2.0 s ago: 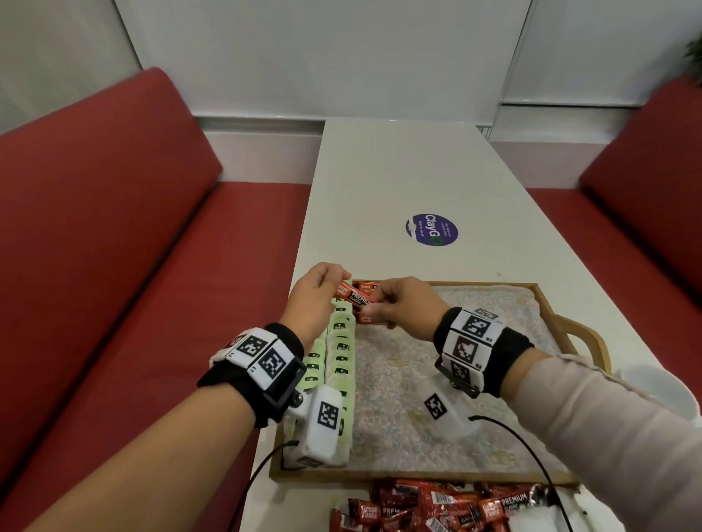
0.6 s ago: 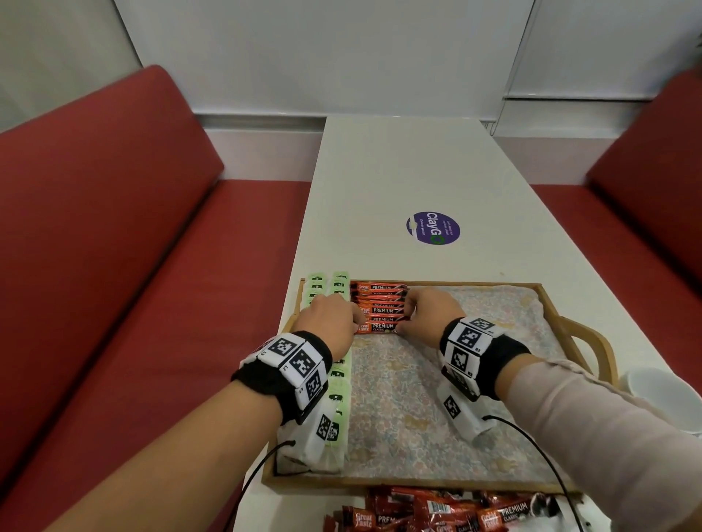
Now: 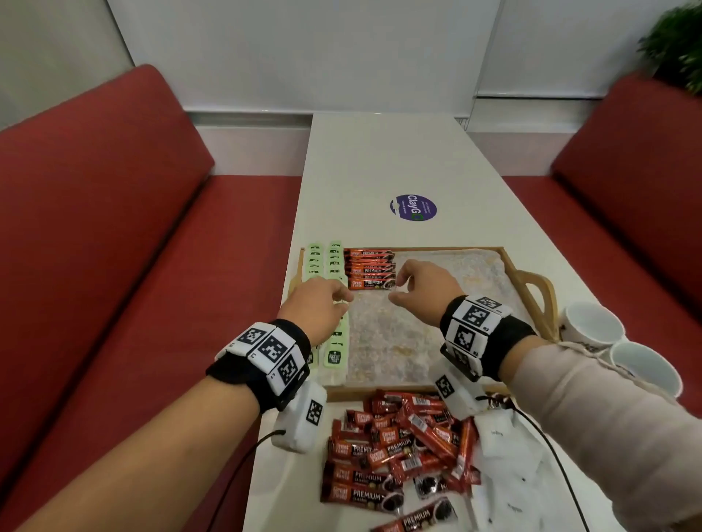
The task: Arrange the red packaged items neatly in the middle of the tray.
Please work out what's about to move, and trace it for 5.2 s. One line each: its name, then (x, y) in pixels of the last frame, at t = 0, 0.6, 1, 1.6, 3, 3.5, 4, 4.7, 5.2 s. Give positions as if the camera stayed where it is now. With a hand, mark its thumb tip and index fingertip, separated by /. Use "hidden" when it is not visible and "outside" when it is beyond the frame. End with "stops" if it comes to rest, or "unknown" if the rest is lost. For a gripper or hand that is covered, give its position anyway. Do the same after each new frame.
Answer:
red coffee sachet: hidden hidden hidden hidden (373, 505) (360, 521) (368, 520) (358, 418) (349, 364)
bunch of red coffee sachets: (360, 483) (360, 483) (358, 481) (364, 471) (337, 401) (308, 406) (299, 421) (309, 387) (289, 346)
left hand: (344, 299)/(352, 296) (358, 414)/(358, 395) (352, 525)/(350, 434) (358, 501)/(343, 440) (369, 396)/(372, 384) (334, 393)/(349, 405) (331, 430)/(327, 432) (341, 399)/(337, 393) (322, 348)/(316, 348)
right hand: (390, 291)/(400, 284) (365, 433)/(373, 417) (362, 531)/(365, 458) (379, 508)/(371, 450) (337, 440)/(325, 405) (365, 484)/(367, 462) (354, 496)/(353, 496) (361, 434)/(362, 409) (374, 380)/(369, 380)

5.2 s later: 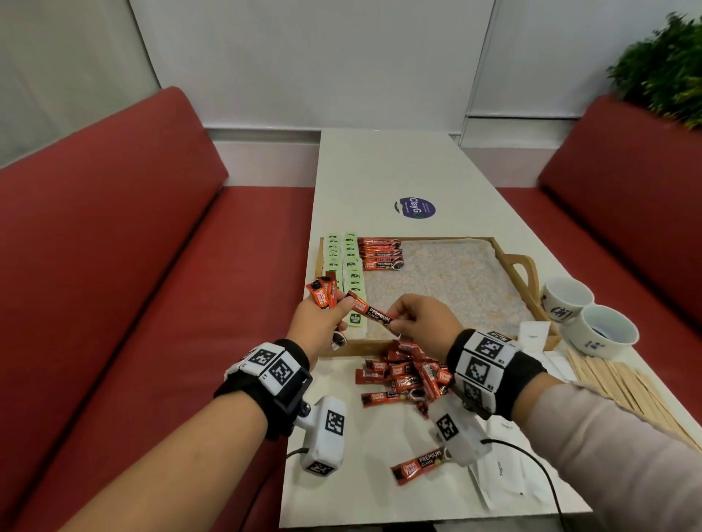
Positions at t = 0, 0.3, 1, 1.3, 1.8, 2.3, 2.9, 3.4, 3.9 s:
red coffee sachet: (372, 313) (383, 276) (382, 268) (380, 267) (379, 266) hidden hidden (380, 266) (380, 266)
bunch of red coffee sachets: (325, 297) (319, 271) (330, 234) (331, 236) (328, 238) (334, 239) (334, 238) (331, 233) (327, 232)
red coffee sachet: hidden hidden hidden hidden hidden hidden (361, 241) (381, 253) (381, 273)
left hand: (351, 298)/(347, 298) (346, 276)/(341, 273) (351, 237)/(349, 235) (353, 240)/(350, 237) (348, 238)/(349, 239) (349, 232)/(361, 233) (352, 234)/(357, 228) (347, 231)/(352, 223) (342, 231)/(348, 223)
right hand: (392, 325)/(389, 322) (405, 286)/(402, 283) (403, 265)/(400, 264) (398, 263)/(396, 263) (387, 263)/(395, 253) (353, 257)/(352, 258) (363, 256)/(370, 250) (390, 264)/(397, 258) (401, 270)/(399, 266)

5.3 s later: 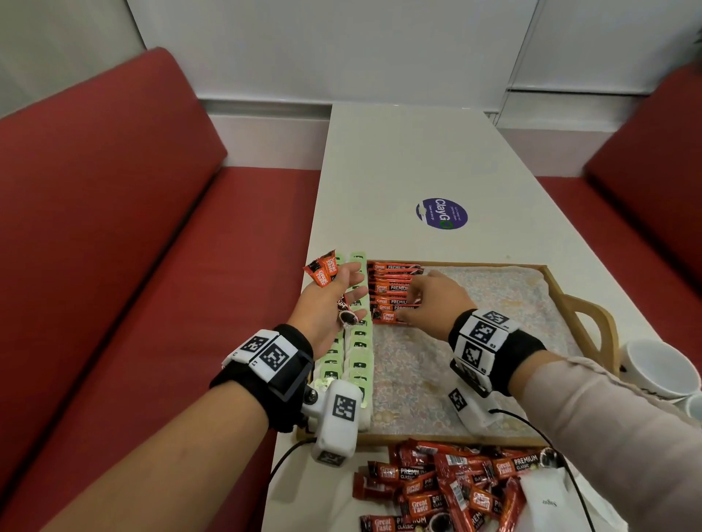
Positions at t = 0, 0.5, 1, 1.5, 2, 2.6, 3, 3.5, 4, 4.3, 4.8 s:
bunch of red coffee sachets: (326, 273) (345, 276) hidden hidden hidden hidden hidden hidden hidden hidden hidden
red coffee sachet: hidden hidden (330, 286) (329, 291) (335, 292) (342, 287) (369, 285) (402, 331) (404, 337) stops
left hand: (345, 264)/(363, 265) (369, 266)/(385, 262) (342, 257)/(360, 254) (342, 263)/(358, 259) (347, 267)/(363, 263) (362, 258)/(387, 264) (375, 272)/(373, 268) (387, 319)/(389, 316) (387, 327)/(388, 327) (389, 333)/(389, 329) (394, 364)/(388, 350)
right hand: (393, 309)/(408, 302) (370, 300)/(376, 302) (422, 325)/(424, 321) (413, 324)/(419, 317) (410, 332)/(423, 315) (357, 307)/(367, 308) (381, 296)/(387, 299) (422, 330)/(421, 324) (422, 342)/(425, 332) (418, 337)/(428, 329) (418, 349)/(434, 334)

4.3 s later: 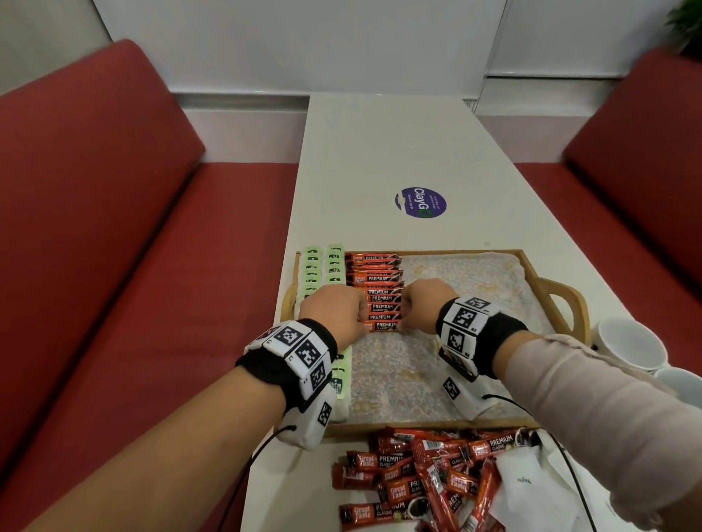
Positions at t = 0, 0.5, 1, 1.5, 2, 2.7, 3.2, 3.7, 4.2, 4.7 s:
red coffee sachet: hidden hidden outside outside outside (402, 484) hidden hidden hidden hidden
bunch of red coffee sachets: hidden hidden hidden hidden hidden hidden (396, 487) (372, 481) (360, 485) (355, 489)
pile of red coffee sachets: (423, 473) (423, 473) (423, 473) (423, 473) (423, 473) (423, 473) (426, 480) (403, 482) (405, 506) (405, 515)
left hand: (367, 324)/(366, 319) (370, 354)/(364, 340) (394, 473)/(388, 461) outside outside (406, 484)/(406, 473) (411, 518)/(400, 471) (384, 509)/(379, 490) (377, 500)/(368, 495) (362, 503)/(359, 506)
right hand: (397, 327)/(405, 318) (394, 337)/(409, 322) (429, 460)/(437, 450) (500, 530)/(460, 507) (473, 525)/(450, 507) (424, 499)/(451, 506) (427, 525)/(457, 452) (418, 499)/(423, 485) (430, 500)/(418, 472) (433, 504)/(419, 484)

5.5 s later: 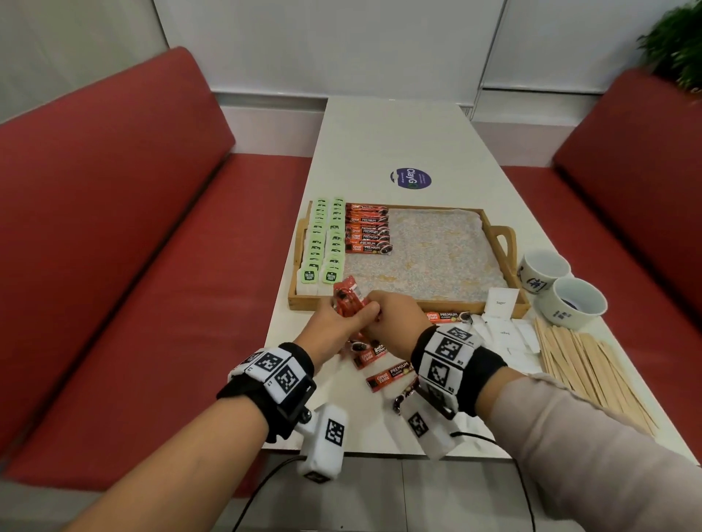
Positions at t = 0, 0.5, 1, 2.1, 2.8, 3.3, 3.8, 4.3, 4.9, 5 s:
bunch of red coffee sachets: (350, 303) (353, 310) (339, 313) (332, 312) (314, 265) (320, 234) stops
red coffee sachet: (391, 375) (391, 375) (385, 379) (372, 297) (356, 267) (355, 242) (365, 242) (366, 247) stops
left hand: (385, 300)/(362, 300) (365, 299)/(374, 307) (354, 306)/(352, 317) (364, 302)/(361, 301) (342, 252)/(341, 253) (344, 233)/(340, 226) (333, 228)/(325, 221) (337, 221)/(328, 216) (336, 217)/(327, 217) (333, 216)/(328, 221)
right hand: (361, 318)/(366, 318) (360, 351)/(361, 328) (406, 399)/(382, 360) (356, 319)/(372, 293) (357, 266)/(363, 275) (365, 243)/(367, 246) (387, 246)/(386, 242) (384, 253)/(384, 247) (382, 254)/(386, 245) (378, 246)/(385, 238)

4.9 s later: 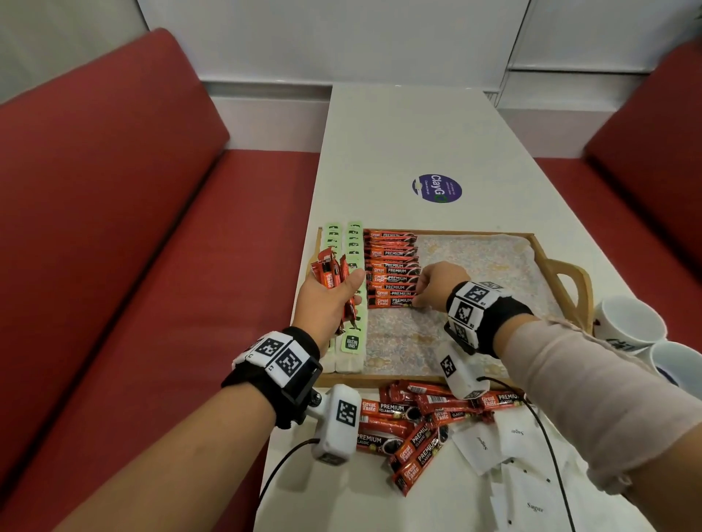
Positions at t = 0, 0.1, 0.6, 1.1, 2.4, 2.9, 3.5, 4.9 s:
bunch of red coffee sachets: (332, 279) (335, 281) (347, 292) (363, 305) (342, 277) (337, 281) (337, 295) (337, 290)
red coffee sachet: hidden hidden hidden (399, 262) (401, 309) (393, 308) stops
left hand: (358, 269)/(345, 262) (354, 266)/(346, 266) (360, 269)/(375, 275) (387, 297)/(386, 286) (364, 277)/(357, 271) (362, 283)/(353, 275) (356, 273)/(357, 283) (360, 278)/(354, 262)
right hand: (414, 303)/(420, 294) (410, 294)/(419, 285) (361, 304)/(373, 305) (382, 279)/(410, 289) (417, 312)/(420, 306) (407, 310)/(411, 302) (389, 288)/(404, 282) (397, 291)/(397, 292)

